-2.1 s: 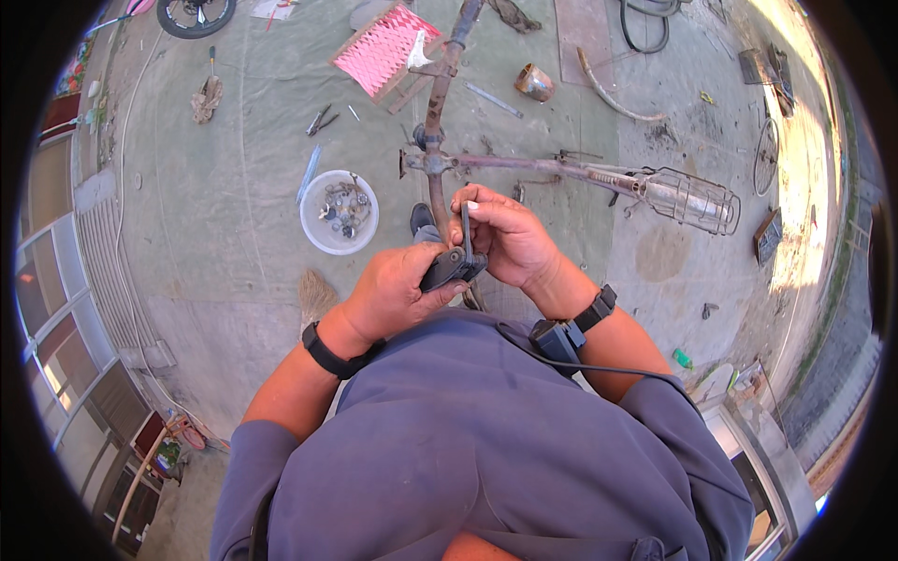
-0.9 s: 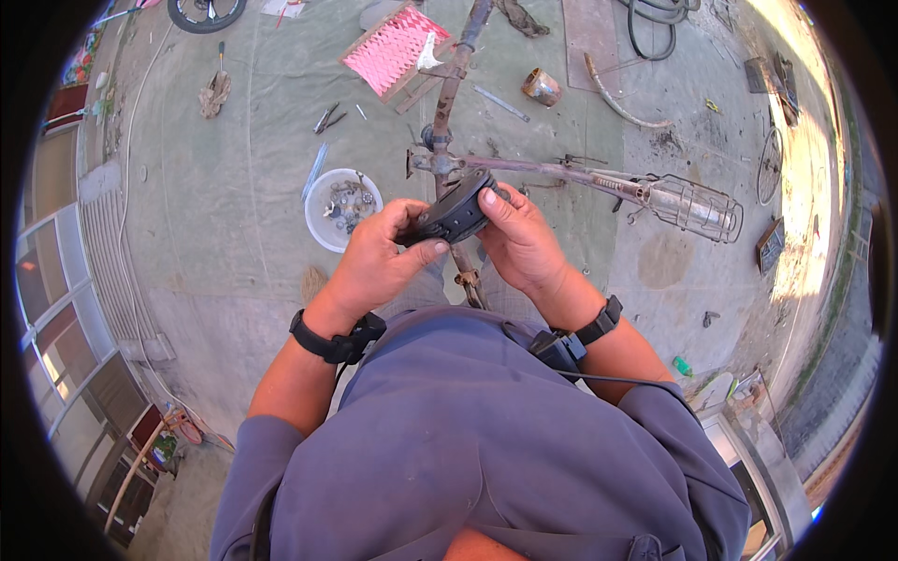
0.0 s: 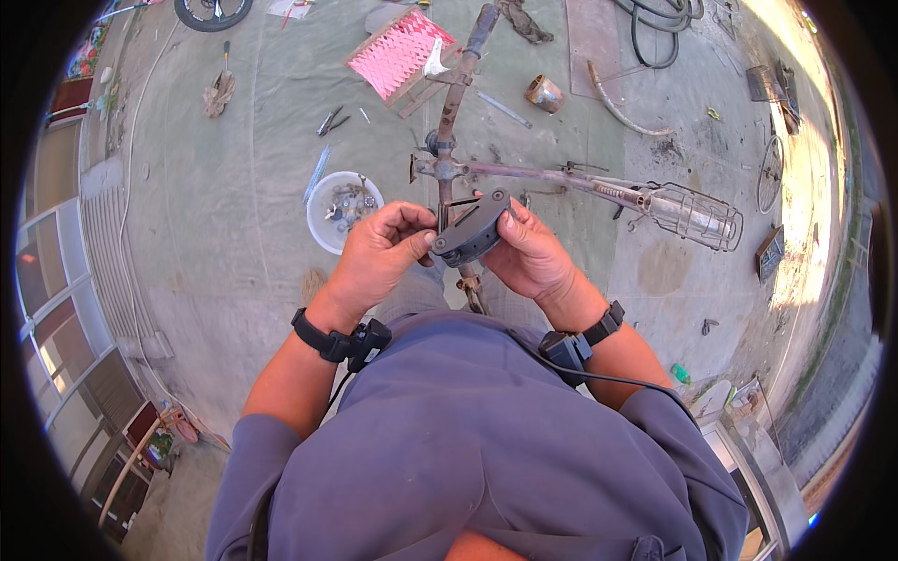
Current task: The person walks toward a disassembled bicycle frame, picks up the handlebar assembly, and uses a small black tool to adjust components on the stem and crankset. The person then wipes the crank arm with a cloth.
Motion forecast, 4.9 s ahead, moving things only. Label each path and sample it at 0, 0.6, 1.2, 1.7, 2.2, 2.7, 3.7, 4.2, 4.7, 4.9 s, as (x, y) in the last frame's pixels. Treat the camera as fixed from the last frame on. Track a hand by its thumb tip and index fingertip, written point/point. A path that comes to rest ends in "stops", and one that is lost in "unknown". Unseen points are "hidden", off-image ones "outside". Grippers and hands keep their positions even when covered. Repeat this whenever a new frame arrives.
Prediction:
black folding hex key set: (473, 230) (475, 233) (478, 260) (492, 260) (518, 206) (527, 175) (519, 154) (505, 159) (493, 158) (488, 155)
rusty purple bicycle frame with handlebar: (523, 173) (523, 173) (523, 173) (523, 173) (523, 173) (493, 170) (492, 176) (487, 174) stops
left hand: (432, 237)/(434, 216) (438, 261)/(447, 233) (444, 253)/(449, 241) (435, 237)/(448, 226) (458, 249)/(442, 229) (468, 236)/(469, 243) (465, 229)/(473, 234) stops
right hand: (509, 213)/(474, 202) (511, 220)/(474, 194) (492, 236)/(475, 226) (479, 242)/(468, 233) (512, 226)/(519, 187) (532, 192)/(524, 154) (536, 160)/(510, 140) (522, 162)/(491, 144) (510, 158)/(482, 146) (506, 159)/(479, 141)

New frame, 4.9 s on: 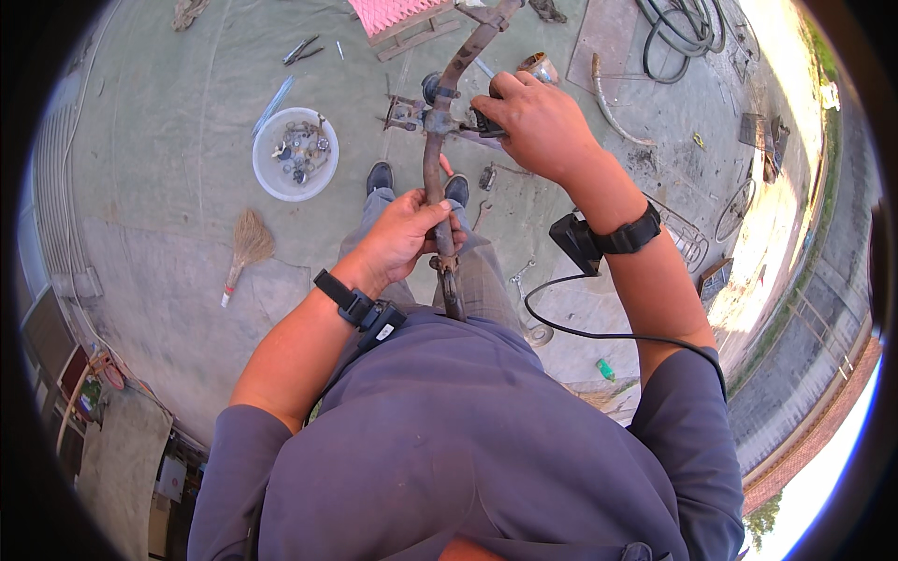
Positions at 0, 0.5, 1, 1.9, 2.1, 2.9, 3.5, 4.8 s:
black folding hex key set: (490, 122) (495, 146) (482, 149) (497, 109) (507, 121) (451, 145) (494, 155) (481, 95)
rusty purple bicycle frame with handlebar: (481, 140) (465, 132) (459, 130) (498, 146) (502, 147) (576, 175) (460, 129) (462, 131)
right hand: (509, 132)/(485, 104) (497, 163)/(494, 123) (477, 163)/(481, 125) (533, 86)/(523, 65) (546, 116)/(529, 85) (456, 156)/(454, 129) (518, 161)/(509, 137) (495, 131)/(486, 116)

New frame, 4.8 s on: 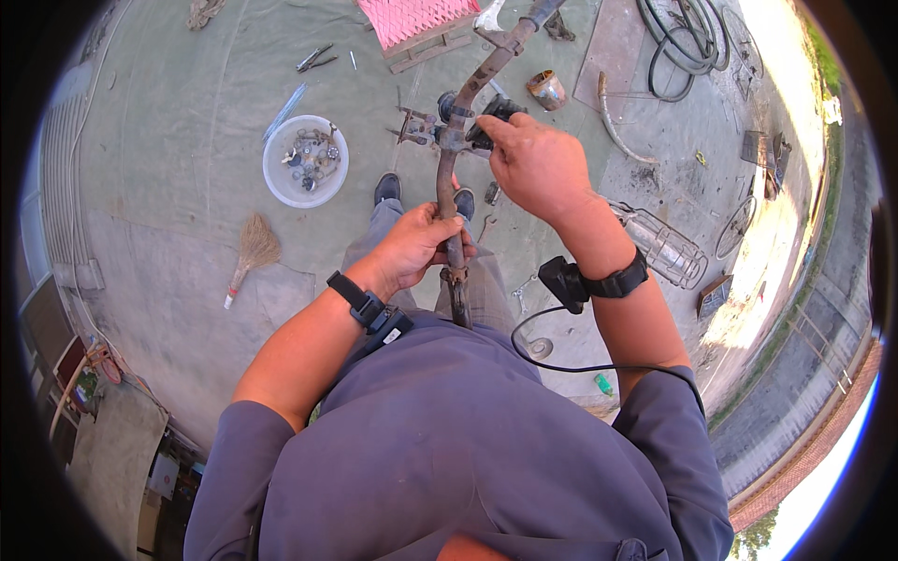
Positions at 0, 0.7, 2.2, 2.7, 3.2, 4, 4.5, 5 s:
black folding hex key set: (494, 116) (502, 141) (464, 173) (490, 117) (517, 142) (479, 182) (448, 172) (490, 118)
rusty purple bicycle frame with handlebar: (474, 150) (493, 159) (497, 155) (477, 151) (519, 165) (533, 171) (568, 188) (483, 155)
right hand: (506, 152)/(498, 137) (526, 153)/(509, 130) (501, 187)/(492, 178) (501, 155)/(488, 142) (551, 161)/(539, 148) (471, 188)/(503, 152) (465, 195)/(464, 150) (482, 118)/(498, 95)

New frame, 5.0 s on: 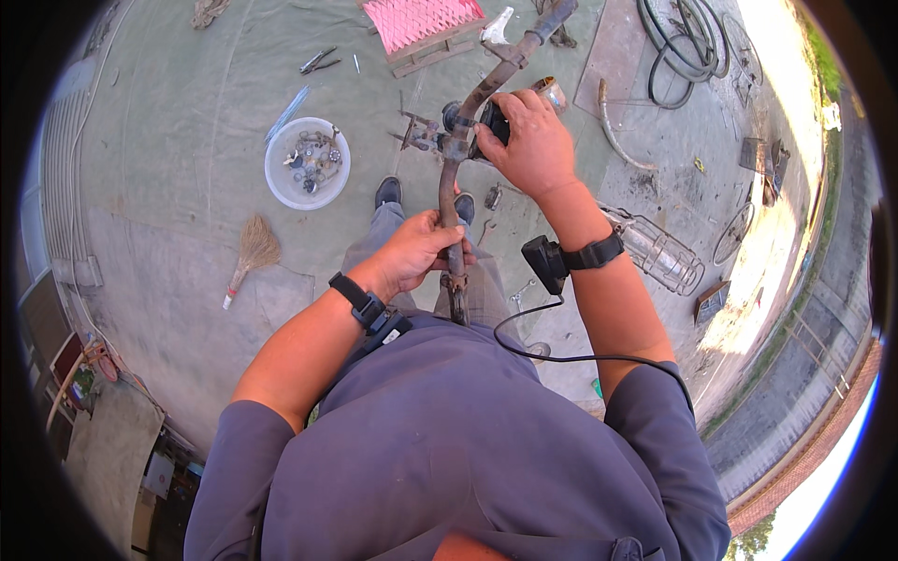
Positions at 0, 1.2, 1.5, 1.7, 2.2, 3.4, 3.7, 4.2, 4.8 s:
black folding hex key set: (492, 128) (498, 184) (494, 186) (485, 202) (513, 193) (494, 165) (495, 163) stops
rusty purple bicycle frame with handlebar: (485, 163) (568, 194) (557, 191) (548, 189) (569, 197) (466, 155) stops
right hand: (485, 127)/(501, 104) (486, 180)/(504, 170) (478, 170)/(493, 161) (480, 160)/(484, 163) (496, 188)/(504, 169) (499, 172)/(490, 158) (491, 170)/(487, 157) stops

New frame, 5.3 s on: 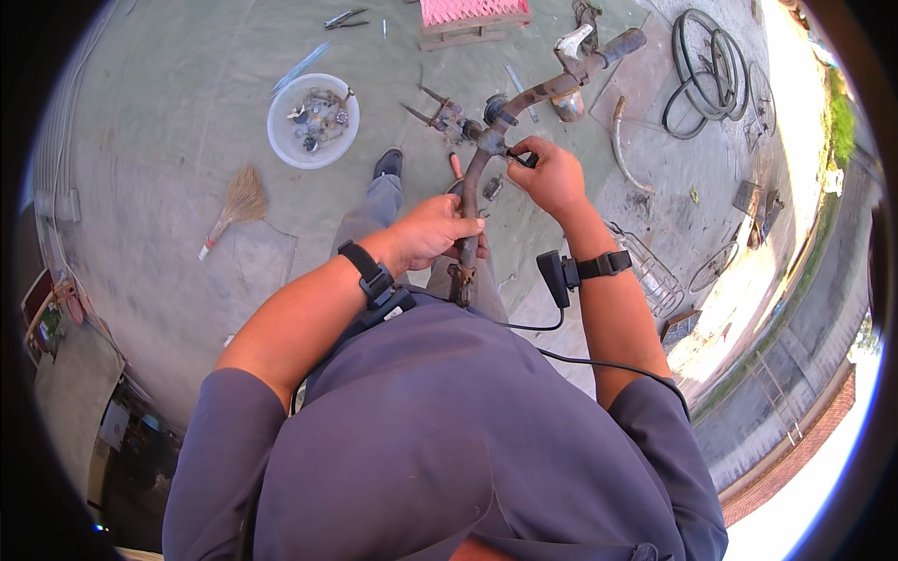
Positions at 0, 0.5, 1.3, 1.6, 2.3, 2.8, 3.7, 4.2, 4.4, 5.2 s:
black folding hex key set: (530, 160) (532, 159) (541, 150) (558, 185) (550, 300) (527, 339) (477, 362) (515, 354) (533, 335) (542, 325)
rusty purple bicycle frame with handlebar: (498, 147) (499, 146) (552, 199) (536, 158) (597, 222) (620, 235) (592, 202) (587, 190) (584, 185) (605, 206)
left hand: (483, 222)/(479, 220) (486, 220)/(481, 218) (486, 217)/(481, 216) (499, 224)/(495, 222) (540, 237)/(532, 232) (625, 185)/(615, 192) (601, 98)/(600, 109) (576, 71)/(573, 81) (568, 66)/(569, 77) (555, 36)/(555, 45)
right hand: (514, 167)/(518, 157) (515, 164)/(521, 151) (530, 162)/(533, 137) (547, 168)/(549, 153) (559, 277)/(558, 269) (537, 322)/(536, 314) (492, 347)/(493, 343) (534, 341)/(534, 335) (555, 326)/(552, 322) (564, 322)/(561, 321)

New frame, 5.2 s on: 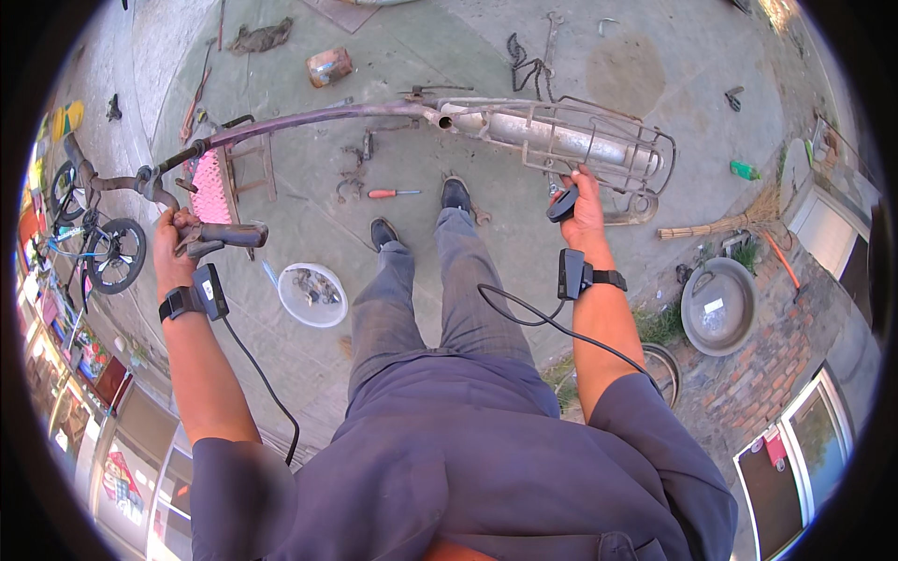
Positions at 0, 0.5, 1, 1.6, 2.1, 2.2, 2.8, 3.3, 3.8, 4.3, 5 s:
black folding hex key set: (563, 205) (566, 197) (559, 197) (545, 237) (542, 235) (541, 234) (545, 230) (602, 152) (606, 156) (553, 144) (527, 154)
rusty purple bicycle frame with handlebar: (344, 111) (345, 122) (336, 130) (343, 122) (342, 124) (342, 124) (338, 125) (330, 112) (351, 96) (320, 107) (323, 117)
left hand: (172, 208)/(173, 219) (165, 189)/(166, 199) (163, 179)/(165, 185) (171, 175)/(169, 182) (169, 173)/(170, 184) (170, 174)/(171, 182) (172, 175)/(173, 182) (182, 190)/(185, 196) (193, 234)/(204, 235) (219, 255)/(225, 263) (214, 261)/(220, 265)
right hand: (574, 172)/(582, 167) (576, 165)/(583, 157) (569, 162)/(575, 153) (548, 205)/(551, 195) (544, 203)/(546, 194) (543, 202)/(545, 193) (556, 185)/(539, 192) (608, 115)/(602, 117) (600, 123)/(600, 133) (528, 125)/(528, 130) (521, 126)/(514, 136)

